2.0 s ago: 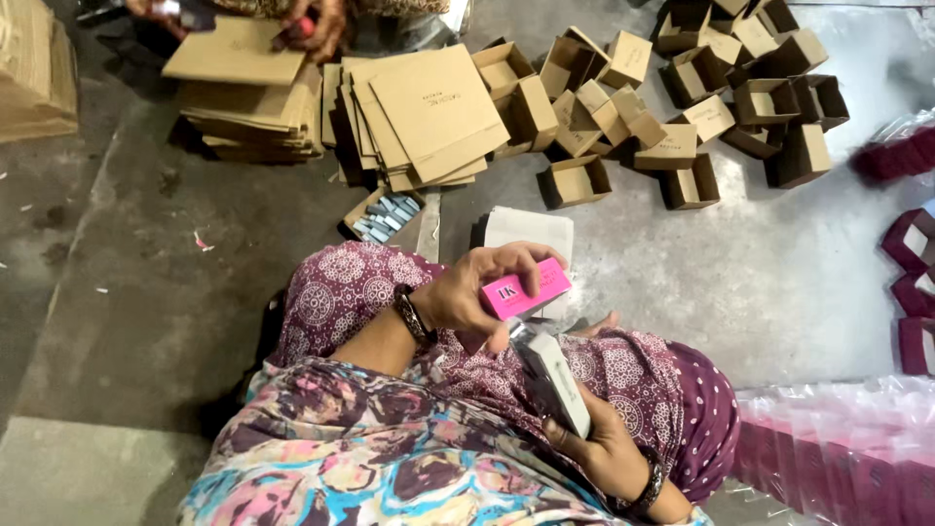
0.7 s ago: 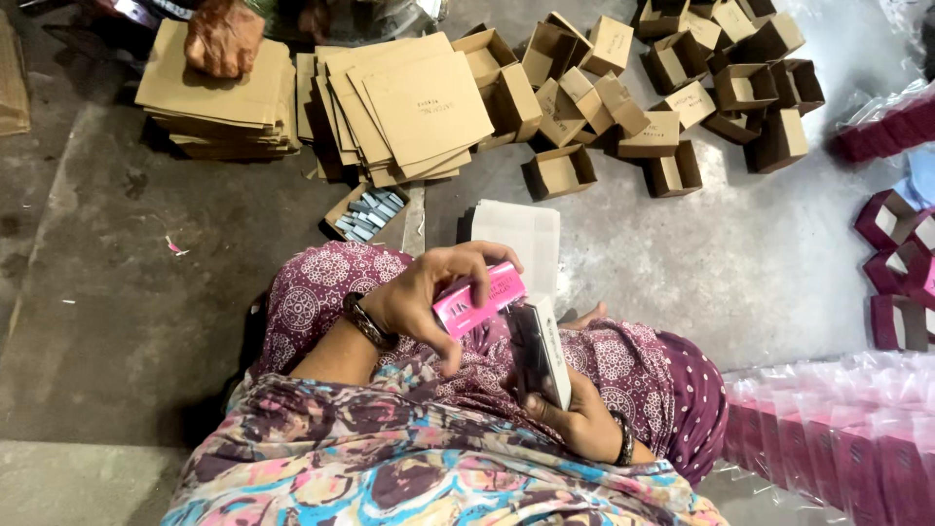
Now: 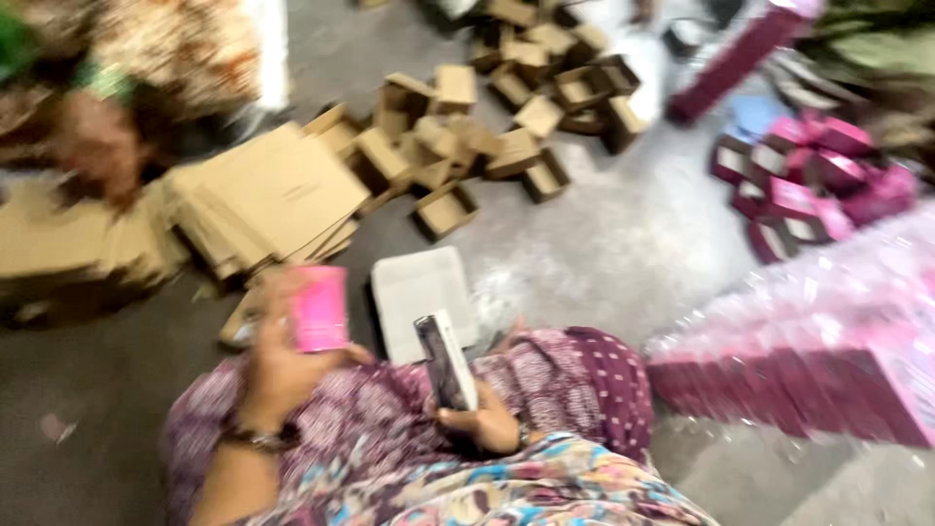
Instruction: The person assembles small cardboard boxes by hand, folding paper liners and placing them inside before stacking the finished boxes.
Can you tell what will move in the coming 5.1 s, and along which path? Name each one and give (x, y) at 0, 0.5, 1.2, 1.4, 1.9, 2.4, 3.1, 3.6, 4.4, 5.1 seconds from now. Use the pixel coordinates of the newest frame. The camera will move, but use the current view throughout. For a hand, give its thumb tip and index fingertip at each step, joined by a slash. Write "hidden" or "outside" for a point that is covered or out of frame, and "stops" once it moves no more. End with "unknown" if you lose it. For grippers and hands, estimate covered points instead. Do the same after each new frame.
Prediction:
metal plier stapler: (446, 362) (462, 365) (482, 260) (483, 281) (468, 282) (469, 282) (477, 284) (501, 277) (474, 289) (461, 306)
small pink cardboard box: (318, 308) (686, 127) hidden hidden hidden hidden hidden hidden hidden hidden
small pink cardboard box: hidden hidden (429, 316) (429, 316) (425, 315) (426, 313) (418, 326) (389, 308) (438, 369) (419, 388)
left hand: (359, 342)/(319, 275) (552, 326)/(582, 231) (381, 318)/(363, 296) (407, 336)/(370, 301) (422, 343)/(378, 306) (420, 341)/(386, 305) (412, 319)/(408, 307) (385, 301)/(378, 293) (391, 313)/(406, 352) (392, 330)/(416, 331)
right hand: (441, 418)/(435, 408) (446, 389)/(448, 383) (456, 307)/(462, 290) (467, 305)/(475, 286) (462, 318)/(465, 302) (461, 322)/(466, 301) (458, 321)/(462, 301) (474, 300)/(484, 299) (457, 332)/(455, 333) (436, 354)/(442, 313)

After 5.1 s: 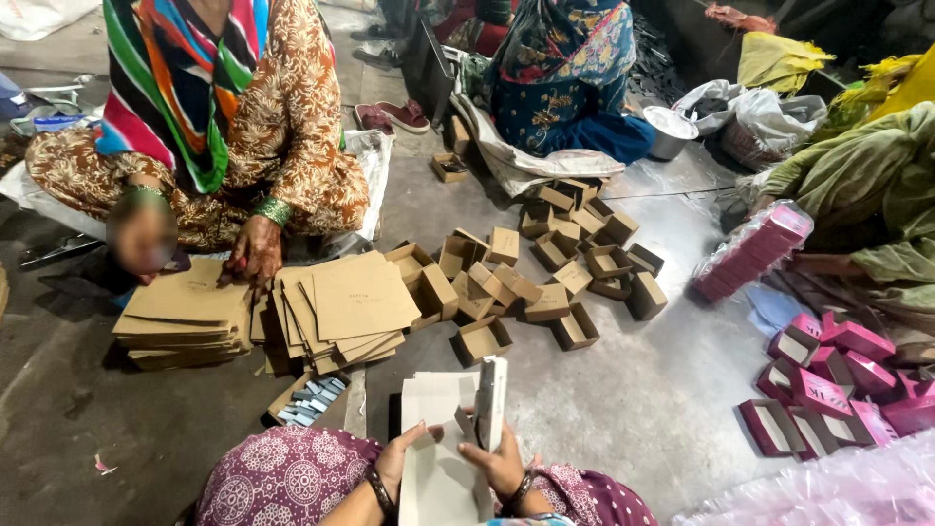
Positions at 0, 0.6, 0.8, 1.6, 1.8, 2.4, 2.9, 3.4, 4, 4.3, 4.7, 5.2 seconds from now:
metal plier stapler: (489, 405) (461, 428) (466, 427) (460, 437) (498, 408) (540, 426) (548, 438) (513, 482) (494, 492) (479, 495) (488, 473) (496, 475)
small pink cardboard box: (443, 475) (423, 494) (430, 493) (436, 495) (440, 473) (311, 392) (387, 378) (383, 380) (405, 419) (392, 413) (364, 401) (395, 430)
left hand: (421, 423)/(442, 429) (432, 431)/(457, 442) (434, 423)/(444, 414) (409, 426)/(450, 432) (390, 412)/(433, 408) (287, 398)/(293, 337) (418, 444)/(415, 351) (419, 448)/(430, 372) (431, 508)/(443, 427) (407, 499)/(434, 417) (354, 488)/(403, 397) outside/(428, 430)
right hand: (461, 447)/(471, 410) (448, 467)/(454, 430) (449, 462)/(462, 428) (469, 462)/(476, 426) (480, 433)/(487, 427) (541, 430)/(528, 419) (542, 493)/(523, 440) outside/(498, 511) outside/(481, 525) outside outside/(475, 509) outside/(481, 505)

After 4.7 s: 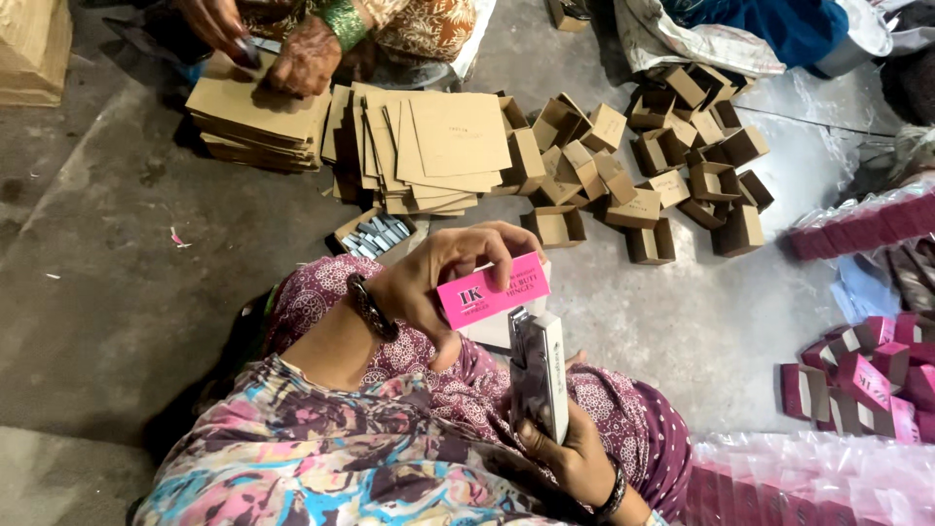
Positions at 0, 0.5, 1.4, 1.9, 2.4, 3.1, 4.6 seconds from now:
metal plier stapler: (538, 374) (540, 375) (562, 321) (551, 322) (566, 319) (557, 316) (526, 328)
small pink cardboard box: (494, 291) (501, 328) hidden hidden hidden hidden hidden
small pink cardboard box: (489, 330) (489, 330) (558, 321) (516, 324) (518, 325) (510, 334) (484, 354)
left hand: (429, 366)/(496, 284) (467, 413)/(512, 326) (554, 377)/(565, 334) (514, 316)/(506, 264) (509, 312)/(501, 261) (480, 279)/(496, 280) (471, 303)/(474, 308)
right hand: (521, 428)/(516, 402) (512, 417)/(517, 397) (550, 334)/(530, 322) (512, 357)/(535, 321) (524, 351)/(540, 326) (524, 354)/(519, 335) (506, 363)/(530, 324)

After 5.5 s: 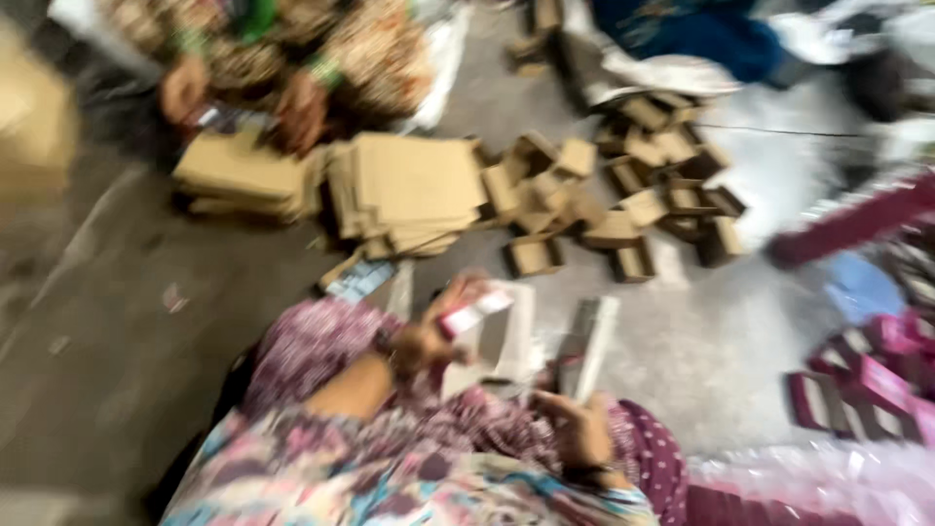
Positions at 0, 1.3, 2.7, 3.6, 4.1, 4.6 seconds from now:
metal plier stapler: (584, 351) (499, 411) (537, 376) (502, 365) (499, 363) (494, 375)
small pink cardboard box: (479, 333) (478, 331) (394, 298) (451, 300) (444, 301) (507, 270)
left hand: (469, 365)/(482, 281) (438, 387)/(473, 327) (433, 339)/(444, 261) (490, 328)/(498, 253) (484, 329)/(493, 255) (563, 281)/(543, 234)
right hand: (544, 405)/(538, 388) (494, 465)/(486, 440) (518, 386)/(511, 388) (478, 390)/(479, 389) (476, 390)/(477, 392) (469, 402)/(468, 403)

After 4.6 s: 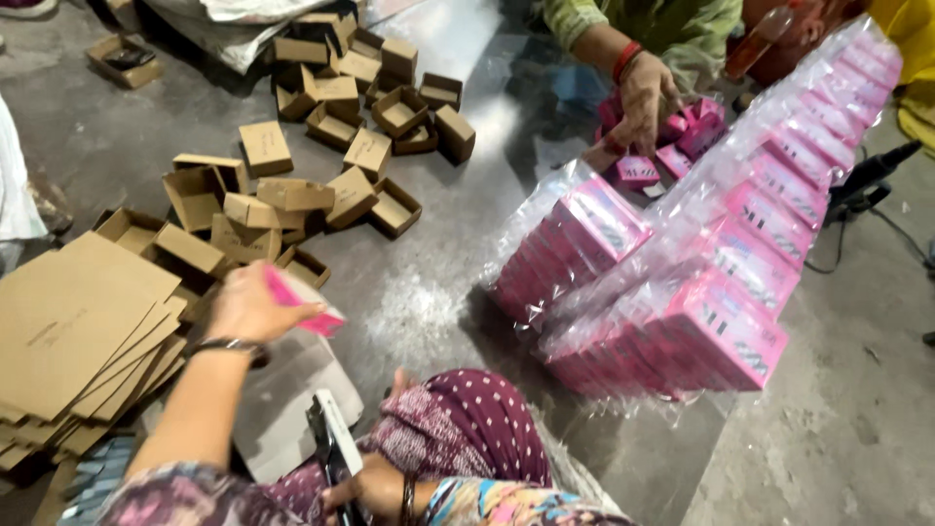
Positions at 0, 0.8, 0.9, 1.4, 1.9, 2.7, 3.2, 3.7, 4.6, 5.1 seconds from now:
metal plier stapler: (335, 446) (359, 369) (329, 388) (265, 403) (284, 422) (284, 422) (284, 422) (284, 422) (284, 422) (276, 408)
small pink cardboard box: (302, 300) (561, 152) stops
stack of plastic-wrapped pink boxes: (565, 248) (565, 248) (565, 248) (565, 248) (565, 248) (614, 252) (618, 260) (616, 268) (589, 275) (589, 275)
left hand: (320, 314)/(267, 277) (352, 359)/(320, 281) (318, 378)/(279, 315) (263, 461)/(228, 404) (240, 432)/(197, 383) (219, 439)/(208, 426) unknown
right hand: (326, 497)/(329, 495) (353, 418)/(342, 406) (332, 434)/(326, 404) (291, 432)/(280, 380) (439, 272)/(445, 251) (509, 270)/(520, 257) (511, 285)/(522, 272) (511, 299)/(520, 284) (494, 305)/(499, 284) (317, 460)/(304, 416)

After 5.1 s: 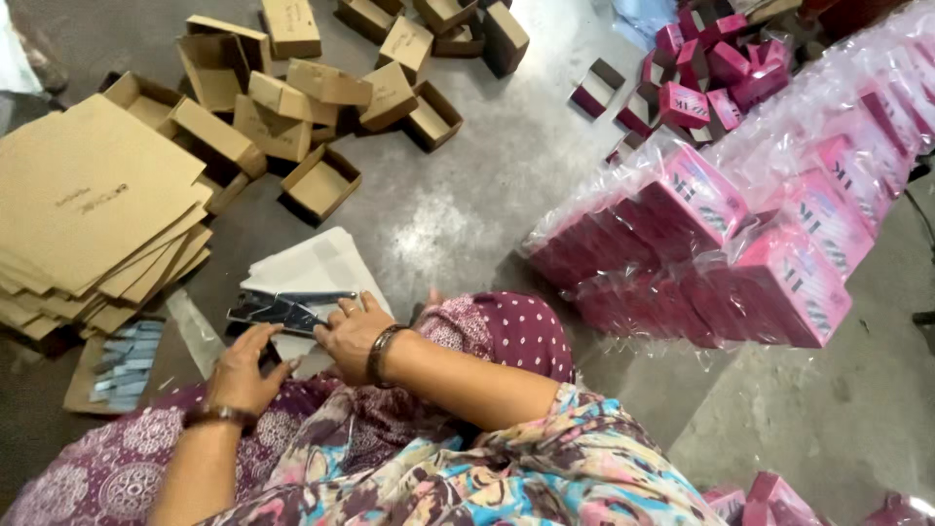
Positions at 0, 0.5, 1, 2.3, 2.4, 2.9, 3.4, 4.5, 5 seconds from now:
metal plier stapler: (289, 313) (299, 320) (317, 324) (345, 272) (343, 272) (384, 255) (415, 239) (354, 300) (326, 327)
flat white-backed box blank: (314, 285) (314, 285) (314, 285) (315, 306) (314, 305) (320, 308) (356, 318) (345, 396) (317, 407)
left hand: (294, 363)/(280, 325) (261, 331)/(242, 319) (297, 333)/(267, 323) (330, 350)/(282, 304) (328, 358)/(299, 305) (308, 311)/(272, 291) (327, 344)/(306, 295) (275, 360)/(322, 350) (244, 356)/(270, 333)
right hand: (337, 366)/(324, 323) (330, 368)/(326, 307) (358, 366)/(347, 320) (357, 328)/(365, 305) (356, 328)/(359, 307) (366, 313)/(356, 302) (384, 300)/(376, 284) (351, 375)/(345, 319) (345, 380)/(345, 324)

